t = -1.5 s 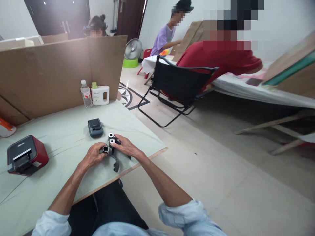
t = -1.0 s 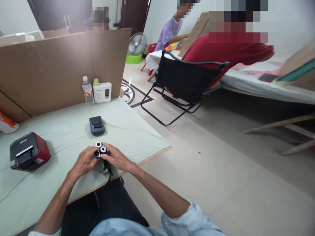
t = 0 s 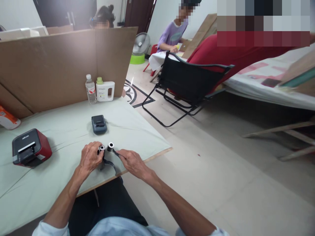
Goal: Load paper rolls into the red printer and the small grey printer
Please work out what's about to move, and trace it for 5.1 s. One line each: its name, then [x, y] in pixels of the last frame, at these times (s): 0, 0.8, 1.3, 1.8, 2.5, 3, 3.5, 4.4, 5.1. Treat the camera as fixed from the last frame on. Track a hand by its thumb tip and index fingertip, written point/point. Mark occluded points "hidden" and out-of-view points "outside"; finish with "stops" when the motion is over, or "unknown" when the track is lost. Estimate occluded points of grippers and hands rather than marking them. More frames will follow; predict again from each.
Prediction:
red and black printer: [31, 147] [31, 147] [31, 147] [31, 147] [31, 147] [31, 147] [29, 157] [66, 142] [71, 140]
left hand: [101, 150]/[103, 149] [95, 139]/[95, 133] [99, 141]/[98, 132] [91, 154]/[91, 144] [60, 193]/[55, 179] [20, 216]/[14, 205] [32, 171]/[26, 156] unknown
right hand: [120, 156]/[113, 154] [107, 135]/[105, 132] [107, 135]/[105, 130] [128, 142]/[127, 134] [143, 152]/[142, 143] [145, 154]/[144, 144] [49, 162]/[53, 144] [74, 147]/[70, 141] [83, 149]/[77, 133]

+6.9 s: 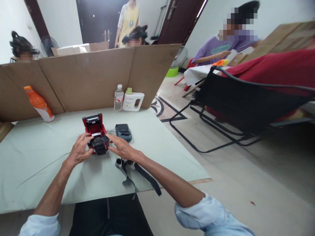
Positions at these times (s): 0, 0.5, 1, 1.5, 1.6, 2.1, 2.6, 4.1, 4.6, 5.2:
thin dark paper roll: [119, 163] [119, 163] [119, 163] [119, 163] [119, 163] [119, 163] [119, 163] [117, 166] [111, 160] [97, 137]
white paper roll with long black tail: [96, 136] [98, 135] [95, 133] [100, 130] [104, 130] [139, 148] [140, 154] stops
left hand: [91, 148]/[95, 139] [93, 135]/[95, 139] [95, 133]/[95, 132] [97, 131]/[98, 130] [101, 130]/[101, 128] [139, 147]/[143, 150] [135, 148]/[140, 147] [114, 165]/[120, 162] [108, 161]/[113, 158] [91, 138]/[95, 134]
right hand: [109, 148]/[102, 135] [104, 143]/[99, 131] [98, 124]/[97, 128] [103, 113]/[107, 115] [118, 114]/[120, 115] [178, 172]/[176, 172] [176, 191]/[171, 184] [121, 188]/[124, 173] [120, 175]/[115, 165] [104, 141]/[99, 142]

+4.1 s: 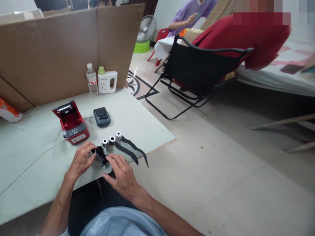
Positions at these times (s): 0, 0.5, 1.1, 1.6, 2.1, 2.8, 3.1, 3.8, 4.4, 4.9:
red and black printer: [73, 125] [73, 125] [73, 125] [73, 125] [73, 125] [69, 134] [70, 132] [71, 132] stops
thin dark paper roll: [99, 153] [91, 150] [72, 130] [74, 131] [73, 134] [72, 135] hidden hidden hidden hidden
left hand: [94, 153]/[99, 149] [86, 153]/[89, 149] [65, 133]/[68, 129] [67, 131]/[71, 128] [59, 128]/[63, 124] [59, 129]/[58, 119] [64, 137]/[62, 127] [71, 143]/[65, 132] [72, 142]/[67, 133] [71, 143]/[65, 131]
right hand: [104, 172]/[104, 158] [101, 162]/[94, 154] [79, 133]/[74, 135] [77, 130]/[75, 132] [76, 132]/[75, 133] [74, 135]/[76, 137] [73, 137]/[76, 137] [75, 135]/[75, 132] [83, 135]/[80, 126] [82, 135]/[78, 125]

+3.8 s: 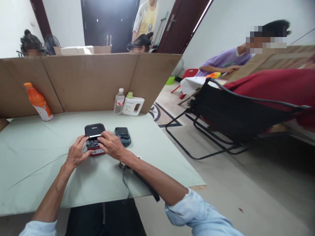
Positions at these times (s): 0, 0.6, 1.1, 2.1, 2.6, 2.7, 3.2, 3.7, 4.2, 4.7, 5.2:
red and black printer: [96, 139] [97, 137] [96, 138] [96, 138] [78, 137] [68, 138] [55, 145] stops
left hand: [91, 150]/[89, 138] [93, 150]/[90, 139] [92, 149]/[89, 137] [95, 151]/[85, 132] [78, 150]/[65, 131] [68, 151]/[54, 132] [54, 157]/[41, 141] [64, 180]/[60, 169] [78, 179]/[75, 163] [89, 187]/[92, 172] [119, 145]/[117, 137]
right hand: [99, 143]/[98, 141] [105, 146]/[104, 136] [104, 145]/[102, 135] [104, 149]/[103, 138] [87, 149]/[86, 140] [77, 150]/[77, 142] [68, 155]/[66, 146] [143, 144]/[145, 136] [180, 167]/[183, 161] [184, 164]/[186, 160] [132, 136]/[131, 138]

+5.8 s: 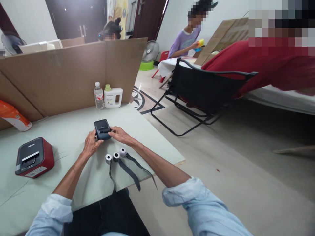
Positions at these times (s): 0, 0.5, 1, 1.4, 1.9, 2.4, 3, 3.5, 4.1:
small grey printer: [102, 129] [80, 143] stops
left hand: [102, 140]/[98, 132] [81, 153]/[77, 146] [82, 158]/[80, 148] [107, 163]/[112, 154] [111, 161]/[117, 152] [98, 160]/[103, 154] [71, 150]/[73, 143] [72, 148]/[74, 141] [73, 148]/[74, 142]
right hand: [108, 134]/[108, 135] [87, 146]/[87, 147] [108, 148]/[106, 142] [123, 156]/[120, 149] [126, 156]/[123, 148] [108, 143]/[104, 137] [89, 156]/[87, 143] [89, 175]/[86, 158] [133, 171]/[133, 161]

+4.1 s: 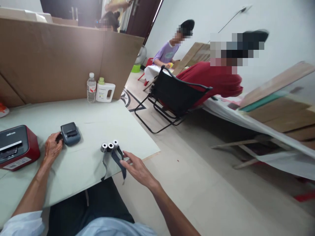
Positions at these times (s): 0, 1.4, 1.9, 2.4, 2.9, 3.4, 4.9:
left hand: [61, 140]/[62, 133] [60, 145]/[62, 140] [62, 146]/[65, 138] [62, 145]/[66, 138] [61, 140]/[64, 139] [61, 136]/[63, 135] [63, 134]/[62, 131]
right hand: [121, 160]/[121, 152] [76, 147]/[75, 133] [76, 147]/[75, 132] [76, 147]/[75, 132] [75, 146]/[75, 132] stops

